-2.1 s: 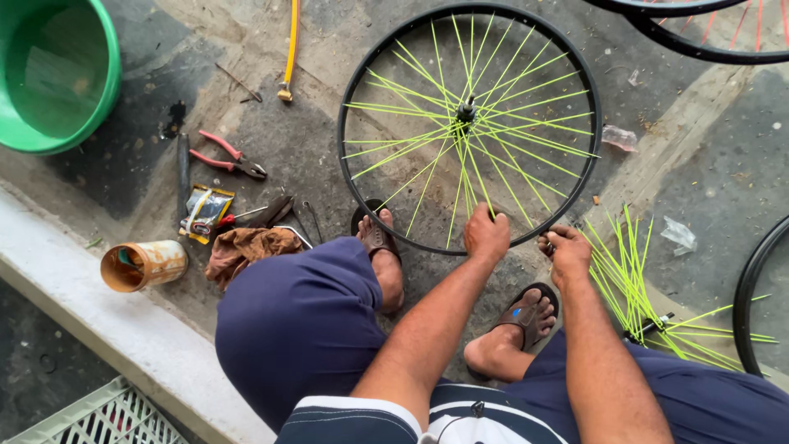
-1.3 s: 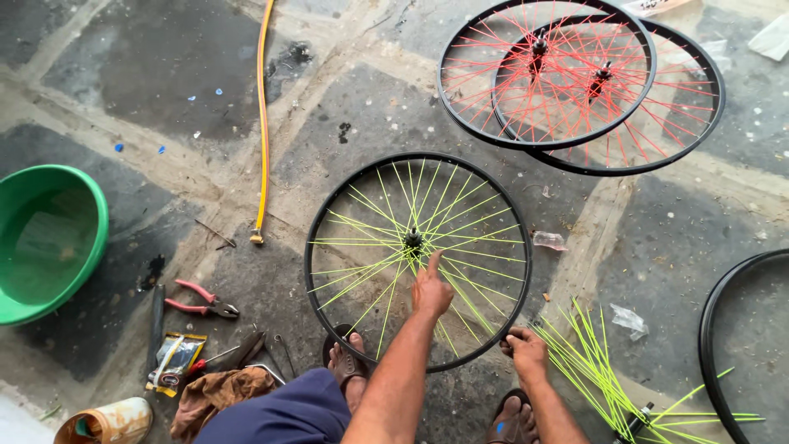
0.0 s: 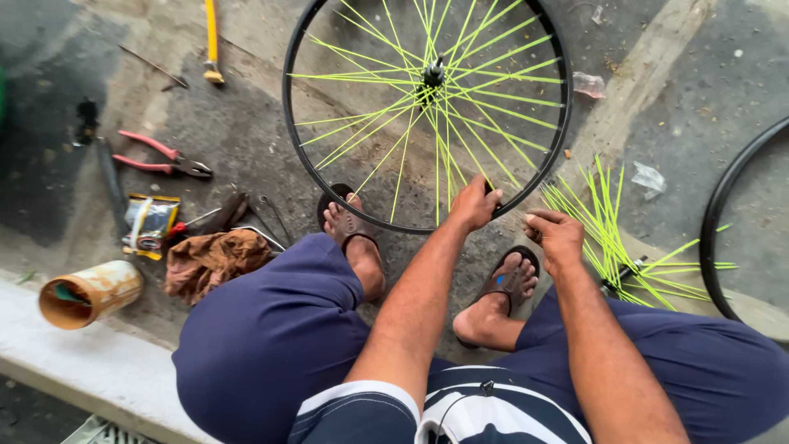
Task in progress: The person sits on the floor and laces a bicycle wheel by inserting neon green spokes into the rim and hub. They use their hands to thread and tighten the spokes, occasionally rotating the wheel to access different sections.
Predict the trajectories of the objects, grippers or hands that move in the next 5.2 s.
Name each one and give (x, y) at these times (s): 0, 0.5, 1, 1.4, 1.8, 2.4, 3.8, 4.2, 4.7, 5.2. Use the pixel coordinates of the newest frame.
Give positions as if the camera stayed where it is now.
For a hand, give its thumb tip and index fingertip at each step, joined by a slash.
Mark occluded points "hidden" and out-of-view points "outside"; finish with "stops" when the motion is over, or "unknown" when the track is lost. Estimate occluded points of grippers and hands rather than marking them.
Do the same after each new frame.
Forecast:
black bicycle wheel with neon green spokes: (429, 86) (438, 92) (440, 91) (440, 89) (441, 88) (441, 89) (452, 94) (457, 94) (455, 95) (446, 90)
left hand: (499, 193)/(486, 188) (515, 190)/(503, 188) (515, 188)/(504, 188) (515, 189)/(505, 187) (516, 186)/(506, 185) (516, 182)/(506, 182) (522, 184)/(509, 183) (526, 184)/(513, 183) (524, 185)/(510, 184) (517, 183)/(505, 184)

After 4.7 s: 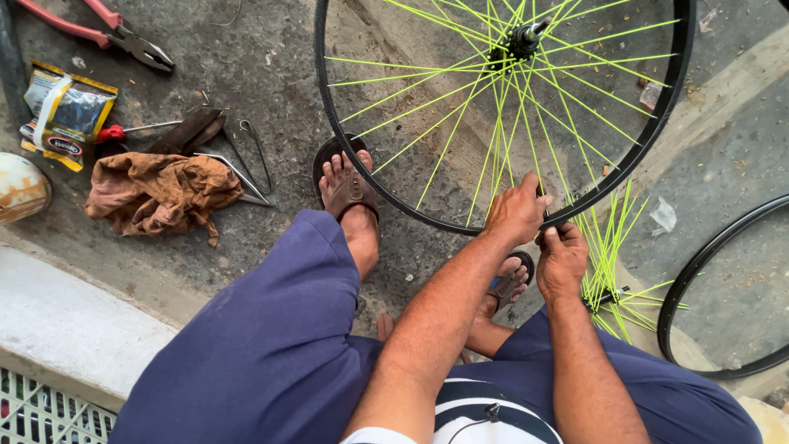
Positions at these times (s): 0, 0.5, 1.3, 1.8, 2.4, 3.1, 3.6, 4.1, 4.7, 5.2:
black bicycle wheel with neon green spokes: (508, 54) (500, 43) (501, 34) (560, 25) (765, 185) (783, 183) outside (701, 189) (596, 160) (545, 118)
left hand: (551, 197)/(534, 188) (544, 192)/(527, 186) (550, 190)/(532, 178) (578, 168)/(563, 151) (705, 254)/(690, 243) (704, 234)/(690, 218) (705, 235)/(693, 215) (641, 238)/(627, 217) (605, 244)/(592, 216) (575, 237)/(558, 214)
right hand: (548, 227)/(551, 222) (542, 220)/(544, 214) (547, 213)/(548, 207) (607, 235)/(614, 232) (659, 280)/(666, 271) (704, 291)/(715, 285) (746, 318)/(761, 310) (686, 315)/(702, 313) (615, 282)/(626, 274) (563, 231)/(564, 229)

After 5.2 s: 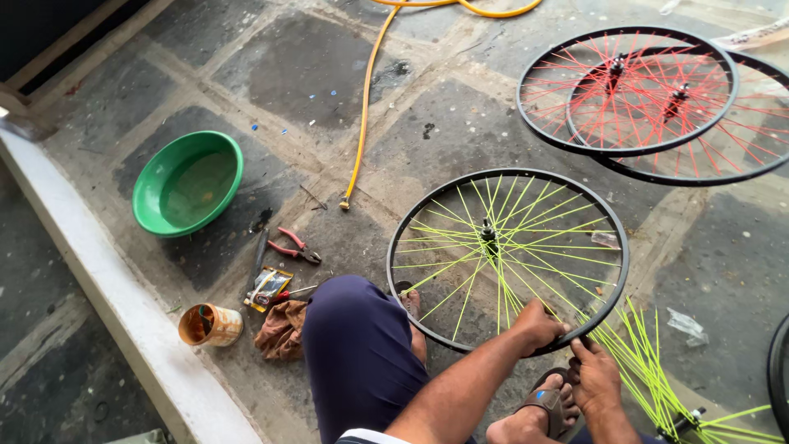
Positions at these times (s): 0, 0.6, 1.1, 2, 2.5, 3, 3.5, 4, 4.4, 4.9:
left hand: (570, 329)/(555, 321) (551, 335)/(560, 331) (555, 342)/(556, 338) (554, 335)/(555, 333) (557, 336)/(559, 332) (556, 334)/(557, 331) (561, 335)/(563, 330) (566, 335)/(567, 332) (566, 341)/(568, 337) (538, 333)/(525, 325)
right hand: (574, 339)/(575, 338) (560, 336)/(557, 333) (558, 367)/(551, 354) (551, 359)/(548, 346) (549, 357)/(546, 344) (551, 356)/(548, 342) (554, 339)/(559, 330) (563, 339)/(566, 334) (569, 352)/(567, 349) (563, 349)/(570, 361)

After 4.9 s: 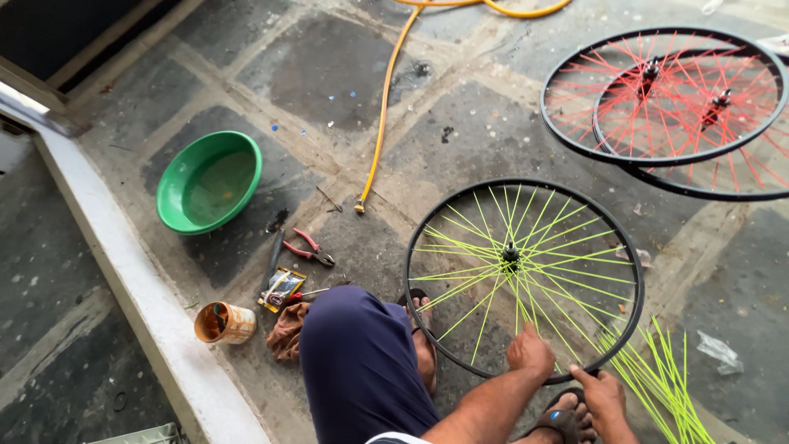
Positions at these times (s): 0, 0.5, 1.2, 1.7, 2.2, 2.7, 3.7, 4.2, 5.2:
black bicycle wheel with neon green spokes: (521, 277) (517, 265) (496, 266) (497, 256) (501, 257) (500, 259) (496, 259) (504, 270) (504, 264)
left hand: (545, 344)/(532, 334) (559, 358)/(551, 351) (573, 346)/(563, 341) (570, 332)/(562, 326) (570, 333)/(563, 327) (570, 336)/(563, 331) (561, 332)/(550, 326) (571, 361)/(580, 353) (574, 353)/(582, 339)
right hand: (571, 362)/(578, 374) (574, 342)/(585, 350) (598, 369)/(601, 366) (593, 350)/(597, 355) (588, 362)/(592, 357) (582, 364)/(585, 358) (573, 366)/(575, 360) (573, 364)/(575, 358) (568, 355)/(575, 346)

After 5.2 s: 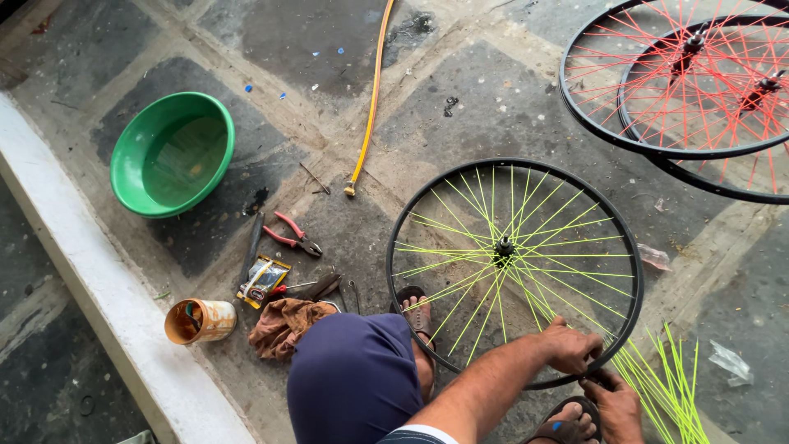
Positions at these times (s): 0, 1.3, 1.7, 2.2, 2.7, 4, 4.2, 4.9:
black bicycle wheel with neon green spokes: (513, 269) (520, 270) (516, 264) (522, 262) (523, 260) (531, 273) (530, 272) (506, 265)
left hand: (585, 373)/(594, 356) (590, 367)/(589, 367) (583, 362)/(589, 361) (599, 352)/(595, 351) (529, 294)/(520, 291) (548, 332)/(539, 337) (558, 363)/(542, 357) (574, 343)/(558, 342)
right hand: (579, 374)/(585, 362) (595, 387)/(597, 373) (598, 385)/(596, 370) (613, 365)/(608, 366) (600, 360)/(601, 363) (609, 367)/(612, 368) (619, 372)/(619, 371) (606, 380)/(608, 380)

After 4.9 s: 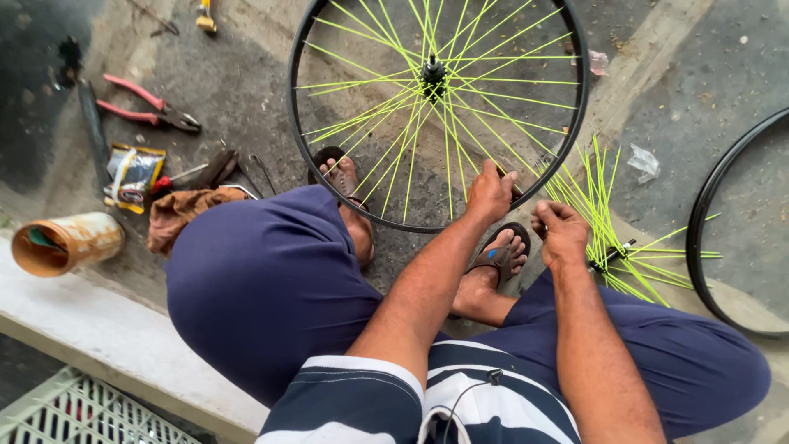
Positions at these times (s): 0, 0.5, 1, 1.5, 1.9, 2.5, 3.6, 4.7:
left hand: (514, 173)/(496, 173) (519, 173)/(502, 173) (519, 172)/(504, 174) (521, 175)/(505, 175) (521, 175)/(506, 177) (521, 173)/(507, 173) (515, 198)/(518, 190) (522, 195)/(529, 177)
right hand: (542, 205)/(543, 203) (535, 203)/(539, 196) (530, 203)/(531, 198) (534, 203)/(535, 198) (533, 204)/(533, 199) (532, 202)/(532, 197) (522, 203)/(525, 197) (518, 205)/(528, 196)

